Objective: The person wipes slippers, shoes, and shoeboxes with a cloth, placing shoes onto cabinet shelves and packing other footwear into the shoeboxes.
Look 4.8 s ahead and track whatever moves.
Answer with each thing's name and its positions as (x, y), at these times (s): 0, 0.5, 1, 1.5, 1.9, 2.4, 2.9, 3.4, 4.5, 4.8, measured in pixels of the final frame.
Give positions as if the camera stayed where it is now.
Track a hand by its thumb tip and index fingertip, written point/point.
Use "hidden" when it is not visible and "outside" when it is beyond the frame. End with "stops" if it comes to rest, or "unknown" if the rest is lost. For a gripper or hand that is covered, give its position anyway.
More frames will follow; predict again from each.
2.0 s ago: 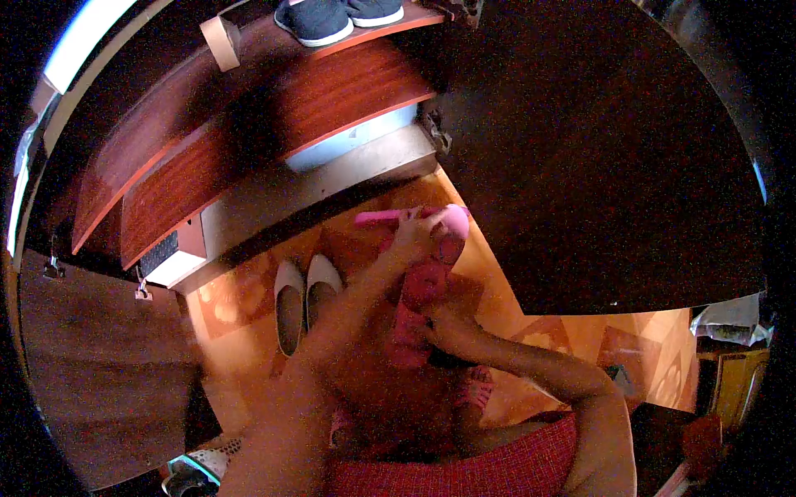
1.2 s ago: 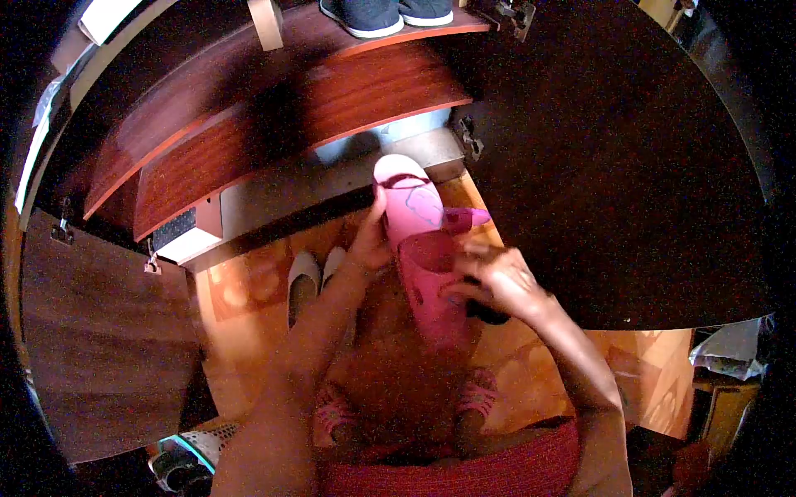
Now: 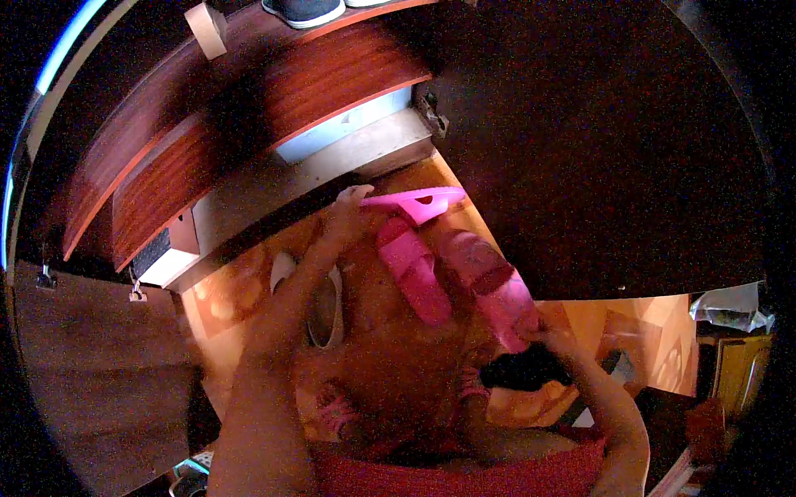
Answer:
light pink pair of slippers: (494, 288) (488, 296) (486, 311) (483, 326) stops
bright pink slipper: (417, 203) (401, 196) (437, 266) (473, 314) (470, 269) (439, 222) (434, 45) outside outside outside
bright pink slipper: (414, 271) (414, 271) (414, 271) (413, 265) (408, 217) (377, 165) outside outside outside outside
dark gray and blue cloth: (524, 369) (507, 340) (488, 335) (520, 375) (486, 342) (459, 324) (440, 211) (388, 127) (328, 76) (301, 81)
left hand: (381, 205)/(373, 187) (360, 187)/(358, 179) (376, 215)/(377, 207) (400, 246)/(390, 237) (370, 188)/(367, 176) (299, 126)/(347, 107) (346, 53)/(354, 38) (311, 37)/(315, 13) (248, 38)/(231, 8) (239, 49)/(233, 23)
right hand: (523, 337)/(523, 318) (493, 306)/(504, 277) (494, 291)/(496, 274) (523, 335)/(523, 322) (506, 294)/(507, 282) (483, 265)/(481, 246) (494, 104)/(486, 80) (404, 32)/(399, 28) outside outside

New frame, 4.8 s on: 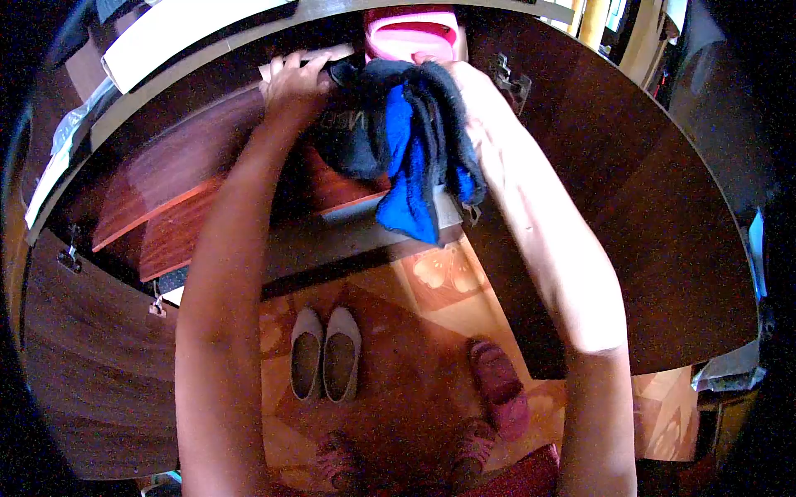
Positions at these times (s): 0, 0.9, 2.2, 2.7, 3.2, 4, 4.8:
light pink pair of slippers: (499, 386) (499, 386) (505, 380) (492, 386) (462, 263) (471, 49) (449, 21)
bright pink slipper: (414, 35) (340, 48) stops
bright pink slipper: (408, 15) (341, 28) hidden (358, 24) stops
dark gray and blue cloth: (400, 137) (354, 131) (539, 419) (522, 438) (494, 388) (470, 162) (429, 85)
left hand: (325, 82)/(325, 55) (293, 69)/(284, 51) (456, 321)/(457, 315) (484, 398)/(484, 403) (447, 308)/(427, 265) (314, 68)/(297, 33) (307, 66)/(302, 37)
right hand: (439, 53)/(427, 57) (357, 47)/(354, 49) (525, 385)/(528, 368) (510, 413)/(516, 400) (492, 353)/(512, 295) (497, 76)/(485, 76) (471, 18)/(459, 36)

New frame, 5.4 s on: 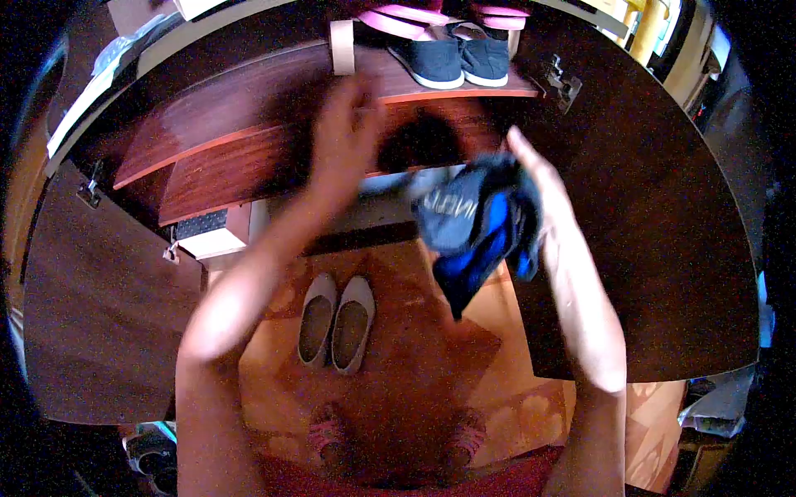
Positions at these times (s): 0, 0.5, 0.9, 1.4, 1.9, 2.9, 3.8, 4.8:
dark gray and blue cloth: (478, 227) (429, 301) (456, 232) (389, 193) (376, 271) (382, 296) (397, 294) (363, 356)
black and pink polka-dot shoebox: (213, 232) (213, 232) (213, 232) (213, 232) (188, 231) (194, 238) (214, 316) (241, 379)
left hand: (382, 103)/(376, 83) (384, 330)/(388, 283) (336, 313)/(337, 299) (248, 278)/(251, 269) (214, 218)/(225, 220) (214, 251)/(230, 254) (218, 367)/(235, 351) (232, 409)/(246, 396)
right hand: (512, 131)/(491, 146) (425, 276)/(421, 248) (479, 189)/(465, 193) (386, 171)/(393, 162) (355, 240)/(363, 236) (367, 270)/(376, 263) (376, 341)/(364, 335) (339, 358)/(321, 352)

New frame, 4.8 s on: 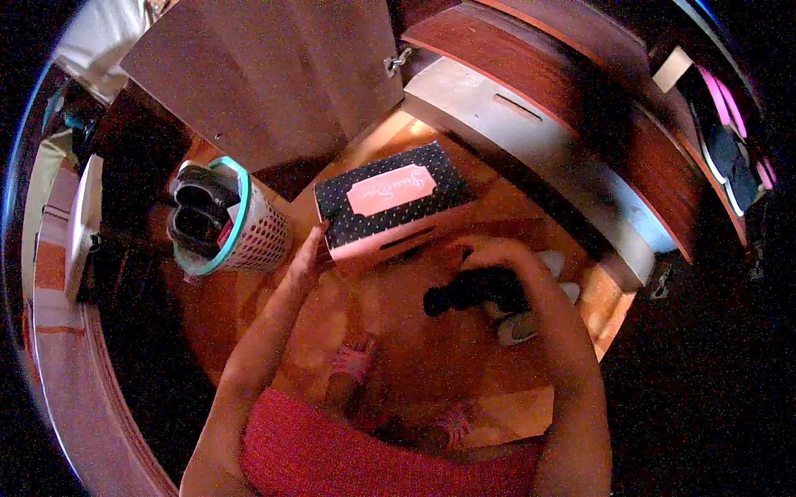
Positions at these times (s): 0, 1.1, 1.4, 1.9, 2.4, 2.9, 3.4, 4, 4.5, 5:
dark gray and blue cloth: (476, 292) (466, 271) (453, 267) (433, 236) (447, 231) (453, 229) (442, 212) (405, 290) (463, 274) (513, 254)
black and pink polka-dot shoebox: (392, 203) (371, 204) (367, 202) (368, 199) (373, 206) (372, 203) (356, 201) (408, 240) stops
orange shoe with white sole: hidden (374, 211) (374, 211) (401, 210) (398, 209) (401, 203) (372, 200) (345, 184) (345, 157) (379, 213)
orange shoe with white sole: hidden (380, 241) (380, 241) (380, 241) (381, 245) (399, 222) (395, 201) (386, 155) (458, 145) (437, 150)
left hand: (316, 224)/(336, 226) (261, 204)/(276, 199) (300, 218)/(286, 204) (369, 247)/(382, 211) (377, 221)/(372, 210) (361, 247)/(378, 214) (350, 245)/(352, 217) (341, 233)/(346, 207) (334, 228)/(328, 177) (339, 238)/(336, 213)
right hand: (459, 274)/(445, 255) (454, 239)/(444, 173) (453, 226)/(429, 157) (433, 192)/(411, 124) (451, 190)/(433, 127) (451, 188)/(430, 133) (442, 164)/(423, 117) (393, 236)/(409, 218) (474, 196)/(478, 180) (515, 196)/(533, 173)

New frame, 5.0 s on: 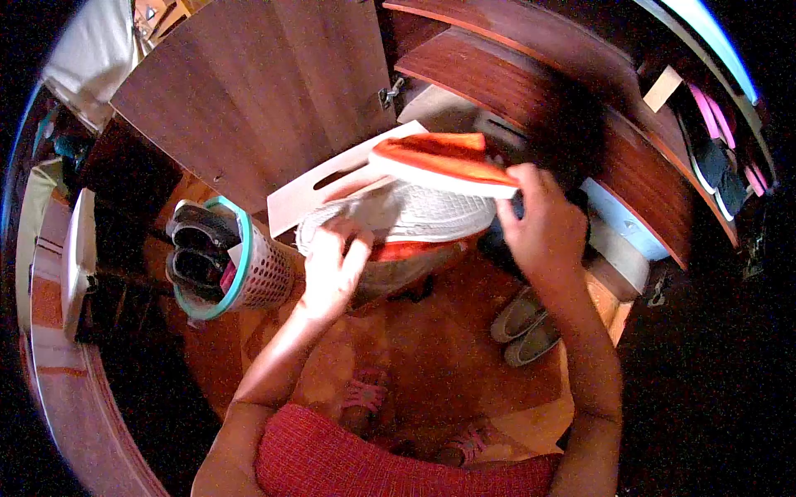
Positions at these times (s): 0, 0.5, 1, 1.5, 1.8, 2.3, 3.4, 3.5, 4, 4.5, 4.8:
dark gray and blue cloth: (510, 242) (502, 273) (590, 275) (586, 271) (558, 291) (457, 331) (471, 340) (466, 342) (458, 352) (469, 246) (421, 221)
black and pink polka-dot shoebox: (379, 255) (379, 255) (379, 255) (379, 255) (379, 255) (401, 250) (381, 247) (382, 243) (381, 249) (386, 258) (378, 258)
orange shoe with white sole: (396, 221) (411, 231) (562, 76) (587, 74) (556, 47) stops
orange shoe with white sole: (444, 164) (438, 187) (582, 48) (596, 56) (607, 41) stops
left hand: (360, 247)/(358, 224) (364, 231)/(378, 197) (529, 55)/(558, 33) (577, 82)/(594, 47) (472, 204)/(461, 146) (358, 282)/(362, 290) (304, 246)/(336, 251) (297, 247)/(333, 255) (285, 258)/(326, 266) (335, 306)/(338, 302) (376, 337)/(357, 303)
right hand: (506, 196)/(518, 177) (481, 251)/(474, 204) (587, 243)/(591, 210) (590, 234)/(593, 208) (550, 247)/(553, 211) (441, 302)/(434, 280) (441, 317)/(427, 278) (432, 319)/(417, 274) (426, 329)/(415, 297) (484, 202)/(472, 204) (423, 201)/(432, 188)

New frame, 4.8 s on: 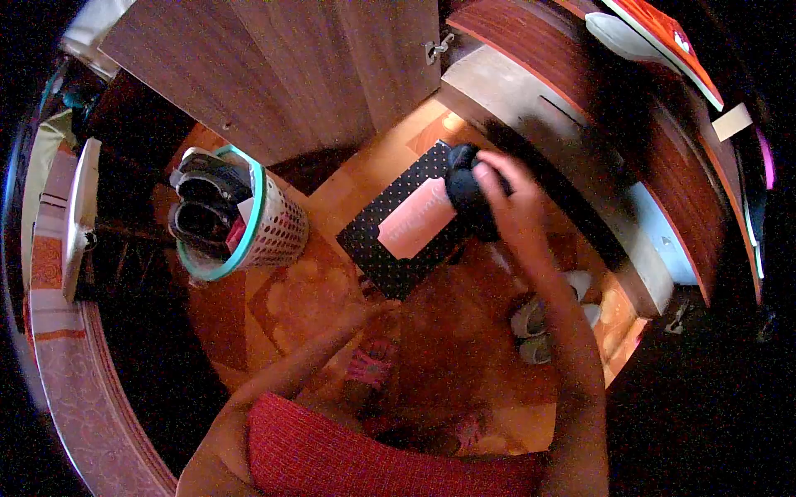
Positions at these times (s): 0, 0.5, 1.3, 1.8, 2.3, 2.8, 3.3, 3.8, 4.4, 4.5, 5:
dark gray and blue cloth: (471, 193) (379, 252) (364, 251) (416, 191) (494, 181) (502, 200) (500, 219) (524, 223) (525, 168) (539, 169) (549, 212)
black and pink polka-dot shoebox: (410, 221) (427, 215) (422, 216) (433, 218) (439, 213) (435, 239) (434, 251) (438, 174) (461, 143) (455, 153) (458, 128)
left hand: (401, 305)/(380, 266) (404, 299)/(375, 268) (387, 315)/(383, 278) (405, 300)/(362, 237) (407, 288)/(368, 233) (396, 217)/(396, 225) (399, 242)/(397, 242) (385, 168)/(395, 166) (435, 147)/(464, 157) (439, 154)/(465, 168) (442, 149)/(464, 150)
right hand: (479, 172)/(484, 157) (373, 283)/(359, 248) (365, 281)/(347, 257) (408, 200)/(410, 176) (492, 200)/(506, 175) (501, 198)/(520, 189) (499, 219)/(521, 219) (534, 196)/(533, 190) (520, 185)/(539, 152) (552, 161)/(567, 137) (543, 213)/(531, 195)

